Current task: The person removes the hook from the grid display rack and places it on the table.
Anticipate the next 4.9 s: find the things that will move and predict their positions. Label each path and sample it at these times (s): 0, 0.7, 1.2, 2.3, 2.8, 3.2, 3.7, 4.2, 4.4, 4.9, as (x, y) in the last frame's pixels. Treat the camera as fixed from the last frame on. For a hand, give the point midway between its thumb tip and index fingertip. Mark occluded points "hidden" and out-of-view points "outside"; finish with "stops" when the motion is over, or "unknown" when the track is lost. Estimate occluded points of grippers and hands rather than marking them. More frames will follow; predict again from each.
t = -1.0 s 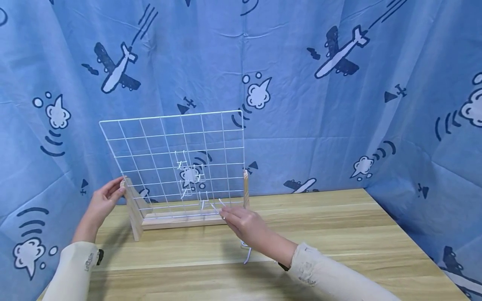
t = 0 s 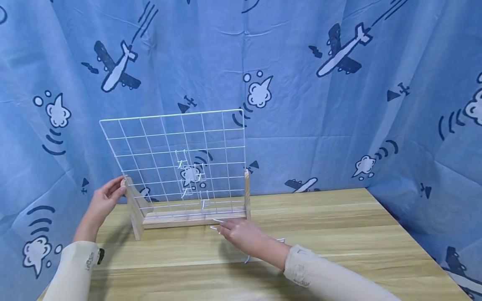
white metal display hook: (220, 227) (219, 234) (220, 239) (219, 244) stops
right hand: (230, 231) (233, 240) (234, 245) (229, 258) (230, 258) (232, 256) (232, 261) (224, 251) (219, 232) (215, 211)

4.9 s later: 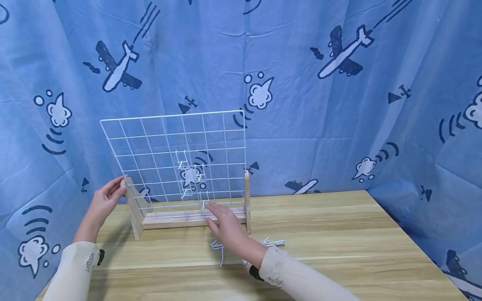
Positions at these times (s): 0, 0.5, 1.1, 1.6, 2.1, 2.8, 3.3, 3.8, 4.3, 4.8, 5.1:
white metal display hook: (204, 201) (204, 201) (204, 201) (203, 202) (204, 197) (205, 196) (208, 197) (208, 199) (207, 204) (204, 211) (202, 215)
right hand: (215, 212) (213, 207) (211, 205) (210, 204) (210, 200) (211, 198) (215, 199) (216, 201) (214, 207) (213, 214) (212, 223)

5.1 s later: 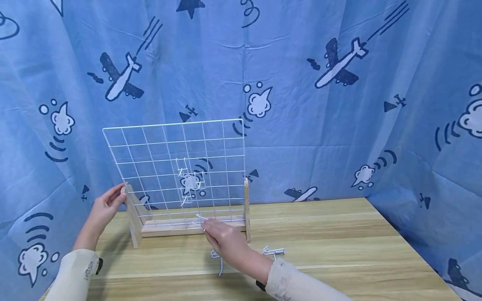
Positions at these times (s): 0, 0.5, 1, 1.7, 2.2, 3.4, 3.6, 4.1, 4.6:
white metal display hook: (201, 222) (196, 232) (191, 242) (190, 255) (190, 255) (190, 261) stops
right hand: (211, 229) (205, 239) (200, 249) (204, 259) (203, 261) (203, 275) (203, 275) (206, 264) (206, 217)

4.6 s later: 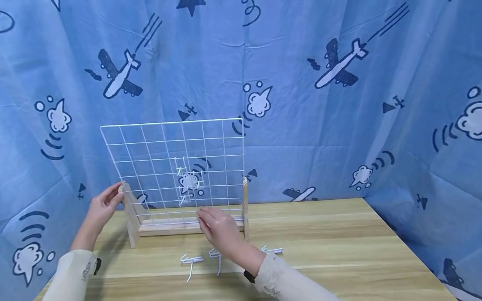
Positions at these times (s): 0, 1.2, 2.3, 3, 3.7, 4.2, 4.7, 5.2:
white metal display hook: (199, 181) (199, 181) (200, 178) (197, 178) (203, 188) (212, 193) (228, 196) (244, 200)
right hand: (205, 216) (206, 185) (207, 180) (206, 182) (212, 189) (223, 196) (239, 199) (255, 203)

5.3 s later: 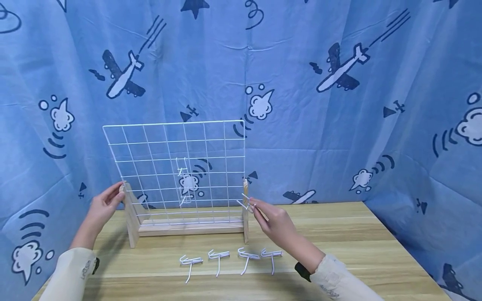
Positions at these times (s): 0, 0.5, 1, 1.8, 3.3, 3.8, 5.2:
white metal display hook: (247, 204) (261, 210) (271, 218) (286, 241) (283, 264) (281, 265) (279, 265)
right hand: (259, 206) (272, 211) (282, 219) (296, 242) (294, 269) (291, 271) (291, 287)

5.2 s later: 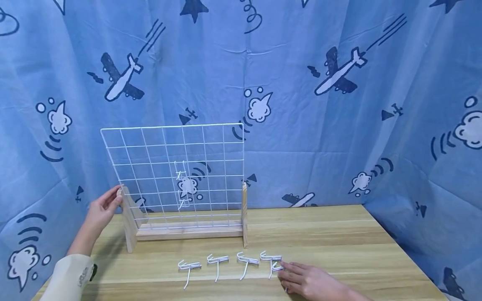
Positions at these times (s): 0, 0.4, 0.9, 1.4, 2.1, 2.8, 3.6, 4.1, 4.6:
right hand: (291, 291) (289, 294) (285, 258) (272, 240) (253, 219) (226, 194) (199, 186) (192, 181) (187, 178)

